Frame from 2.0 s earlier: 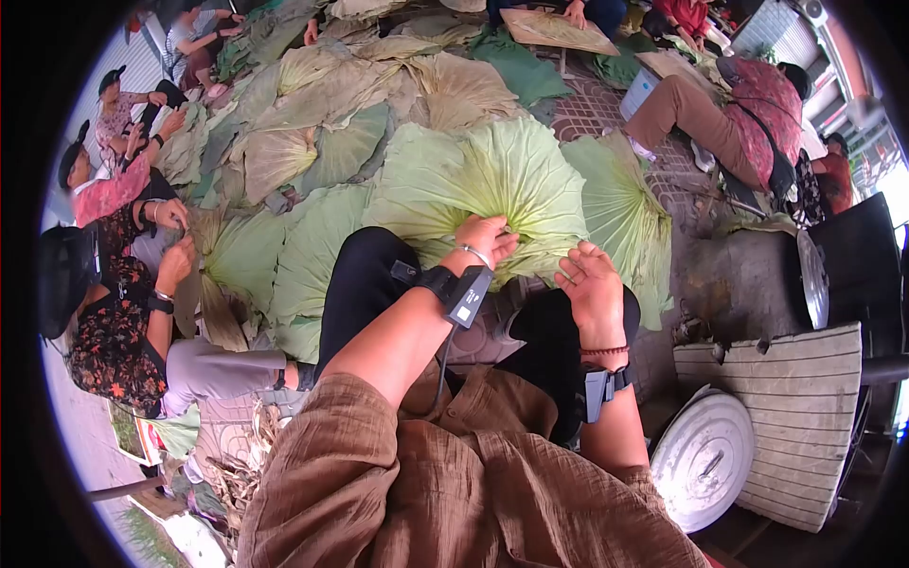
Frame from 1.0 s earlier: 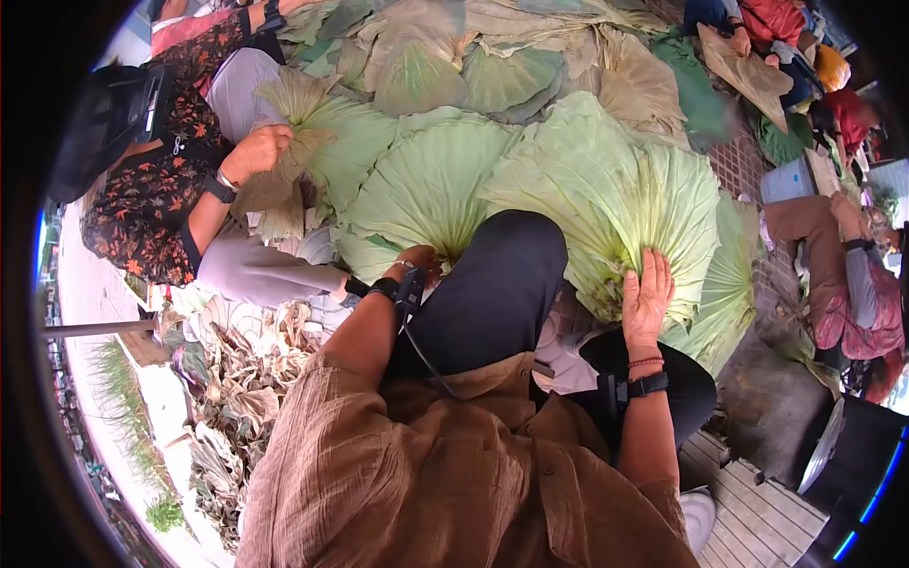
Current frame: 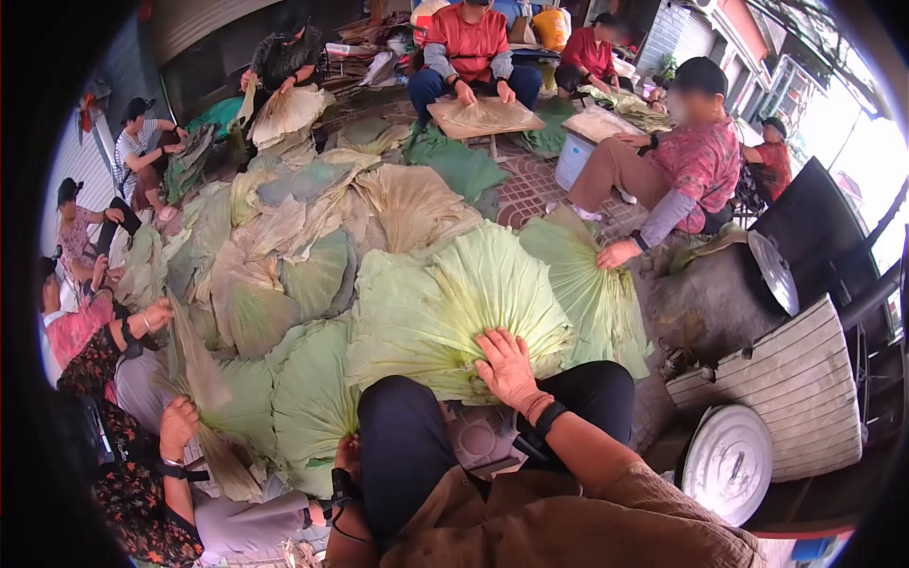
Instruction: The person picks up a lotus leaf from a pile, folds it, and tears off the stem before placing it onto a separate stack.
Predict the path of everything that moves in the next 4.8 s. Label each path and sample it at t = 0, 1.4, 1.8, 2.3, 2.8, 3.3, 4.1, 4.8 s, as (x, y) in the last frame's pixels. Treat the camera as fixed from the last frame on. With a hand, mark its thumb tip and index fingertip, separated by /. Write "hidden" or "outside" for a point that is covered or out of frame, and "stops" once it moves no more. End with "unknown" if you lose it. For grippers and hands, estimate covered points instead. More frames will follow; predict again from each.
pale green lotus leaf: (313, 390) (383, 195) (451, 292) (429, 277) (487, 305) (480, 308) (455, 298) (455, 295)
left hand: (349, 433)/(353, 434) (345, 293)/(359, 260) (452, 338)/(450, 333) (447, 315)/(444, 287) (450, 344)/(471, 346) (431, 340)/(426, 340) (435, 323)/(423, 318) (484, 355)/(473, 335)

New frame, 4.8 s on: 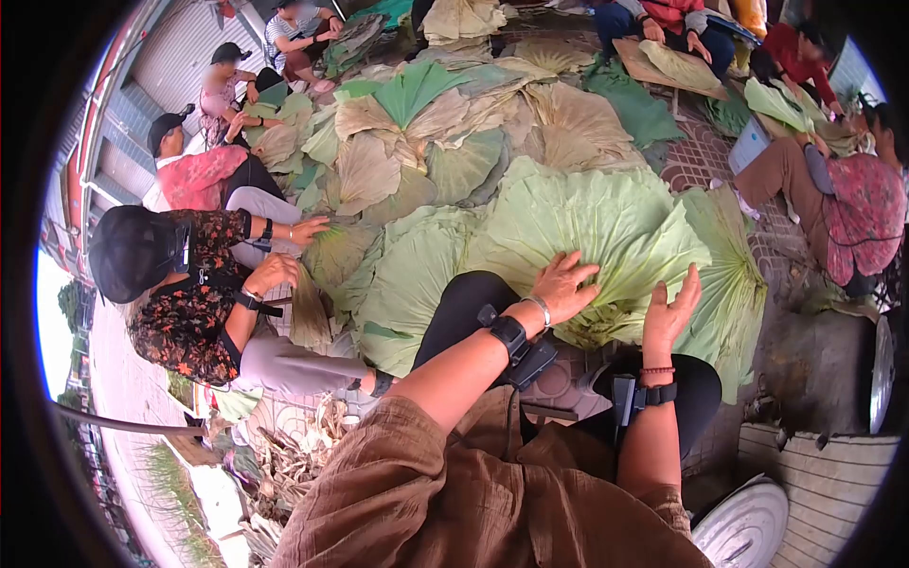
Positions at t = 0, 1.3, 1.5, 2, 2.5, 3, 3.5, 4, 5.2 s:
pale lotus leaf with dark green fold: (419, 270) (419, 270) (419, 270) (419, 270) (410, 275) (380, 222) (555, 112) (608, 224) (603, 222)
left hand: (594, 291)/(592, 267) (436, 325)/(444, 330) (429, 323)/(436, 328) (427, 310)/(439, 312) (418, 301)/(425, 304) (378, 227)/(380, 226) (515, 145)/(529, 137) (575, 256)/(573, 259) (572, 267)/(571, 267)
right hand: (658, 285)/(685, 268) (580, 293)/(587, 267) (580, 295)/(587, 268) unknown

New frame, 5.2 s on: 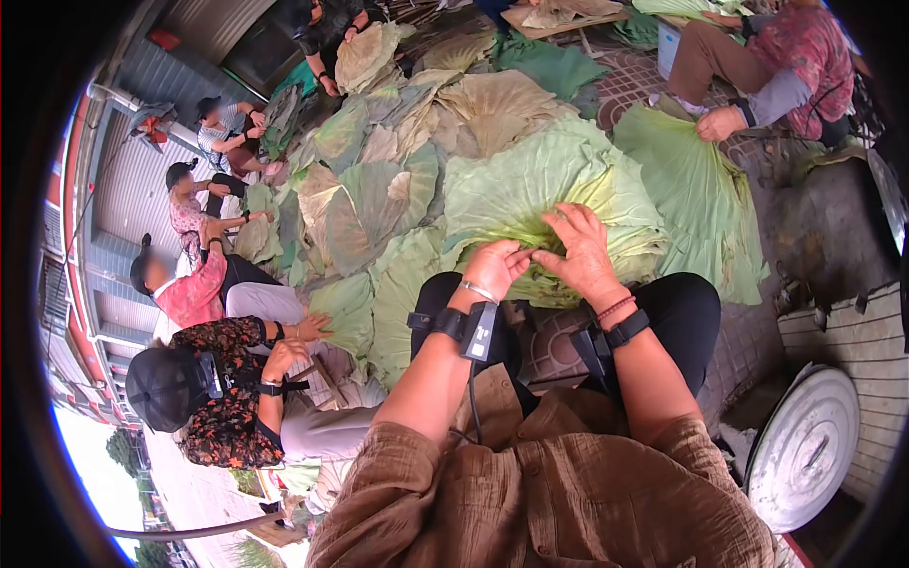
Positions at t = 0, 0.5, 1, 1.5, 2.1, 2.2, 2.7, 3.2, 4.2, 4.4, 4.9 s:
left hand: (515, 242)/(514, 243) (517, 248)/(517, 248) (521, 236)/(518, 237) (519, 246)/(516, 247) (494, 248)/(486, 248) (491, 241)/(476, 234) (545, 261)/(541, 235) (541, 265)/(534, 236) (437, 349)/(444, 351) (467, 351)/(474, 352) (447, 343)/(456, 344)
right hand: (555, 242)/(564, 214) (588, 209)/(595, 192) (568, 231)/(572, 213) (569, 238)/(571, 220) (568, 255)/(567, 234) (569, 257)/(567, 236) (539, 246)/(548, 222) (538, 254)/(544, 230) stops

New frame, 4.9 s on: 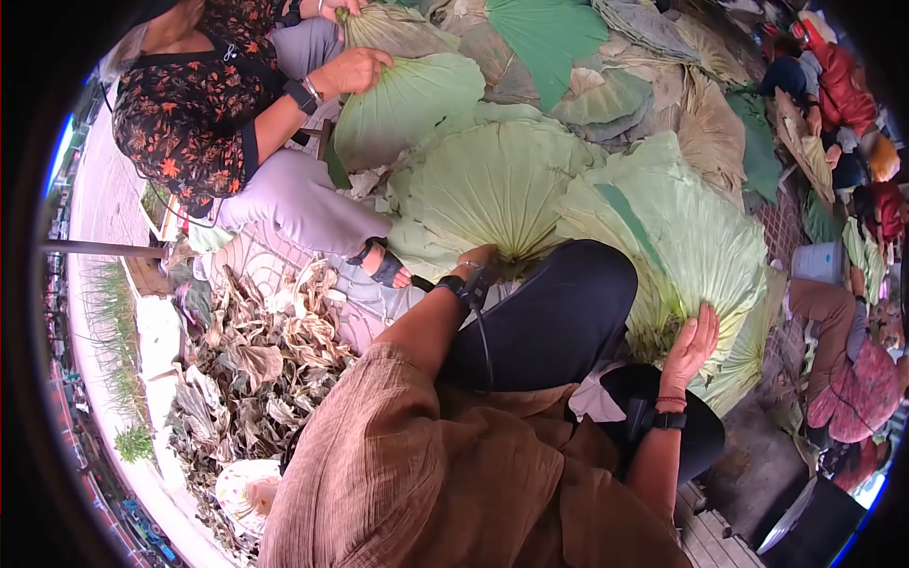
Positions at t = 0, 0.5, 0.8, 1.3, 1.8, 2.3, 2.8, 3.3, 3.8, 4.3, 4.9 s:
pale green veined lotus leaf: (490, 187) (488, 183) (490, 164) (506, 94) (797, 222) (744, 297) (778, 304) (755, 305) (760, 327) hidden hidden
pale yellow-green lotus leaf: hidden hidden hidden hidden hidden hidden (674, 232) (564, 62) (700, 156) (705, 246) (695, 241)
left hand: (500, 248)/(503, 255) (487, 255)/(485, 252) (471, 198)/(474, 210) (519, 126)/(522, 118) (753, 250)/(756, 242) (711, 303)/(707, 292) (747, 323)/(742, 312) (683, 138)/(678, 124) (752, 229)/(751, 228) (705, 303)/(705, 288) (687, 343)/(704, 302)
right hand: (693, 320)/(707, 303) (691, 325)/(706, 309) (693, 322)/(707, 306) (696, 324)/(710, 310) (740, 350)/(733, 334) (738, 363)/(754, 357) (759, 372)/(771, 365) (722, 348)/(735, 338) (715, 347)/(730, 336) (713, 349)/(729, 336) (713, 333)/(724, 317)

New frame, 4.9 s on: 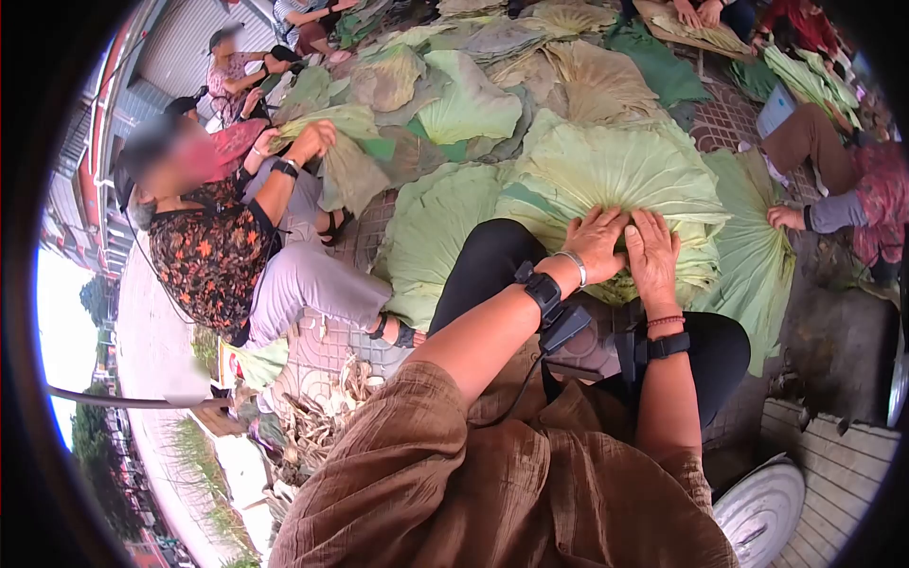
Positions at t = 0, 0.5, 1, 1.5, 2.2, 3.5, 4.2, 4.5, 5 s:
pale green lotus leaf: (438, 227) (438, 227) (438, 227) (438, 234) (415, 102) (615, 169) (607, 177) stops
left hand: (625, 257)/(621, 214) (452, 226)/(453, 222) (464, 280)/(476, 291) (466, 279)/(466, 281) (419, 123)/(430, 110) (617, 227)/(606, 193) (617, 264)/(613, 217) unknown
right hand: (632, 230)/(641, 211) (623, 236)/(631, 217) (623, 233)/(629, 213) (622, 232)/(628, 211) (624, 233)/(635, 211) (773, 286)/(748, 249) outside outside (640, 219)/(627, 208)

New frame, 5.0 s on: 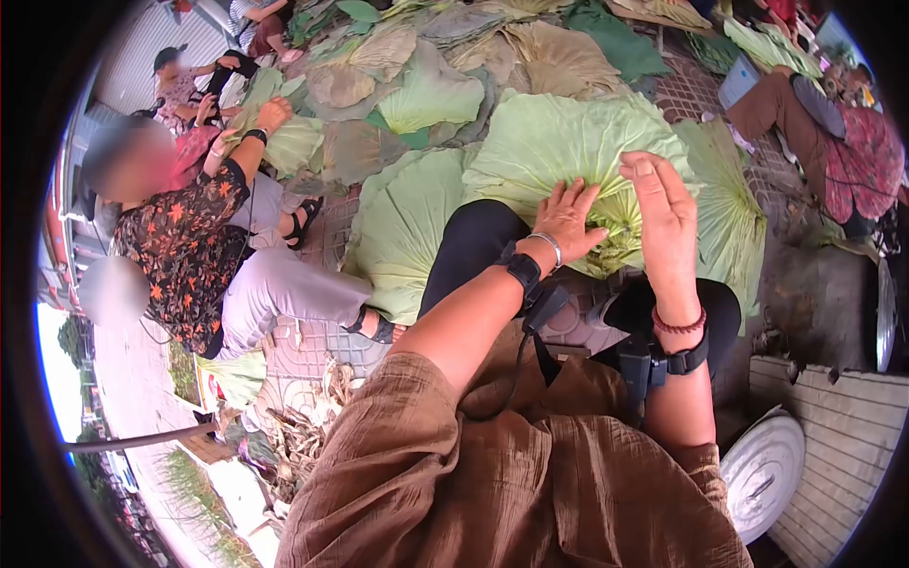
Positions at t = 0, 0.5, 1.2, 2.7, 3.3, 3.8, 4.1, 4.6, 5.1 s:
broad pale green lotus leaf: (405, 220) (405, 220) (405, 220) (345, 86) (647, 64) (613, 156) (607, 156) (588, 157) (588, 157)
right hand: (646, 169)/(629, 163) (595, 200)/(602, 180) (586, 199)/(593, 176) (598, 210)/(607, 182) (604, 209)/(615, 180) (611, 212)/(618, 194) (641, 205)/(652, 185) (610, 199)/(618, 180) (606, 199)/(612, 181)

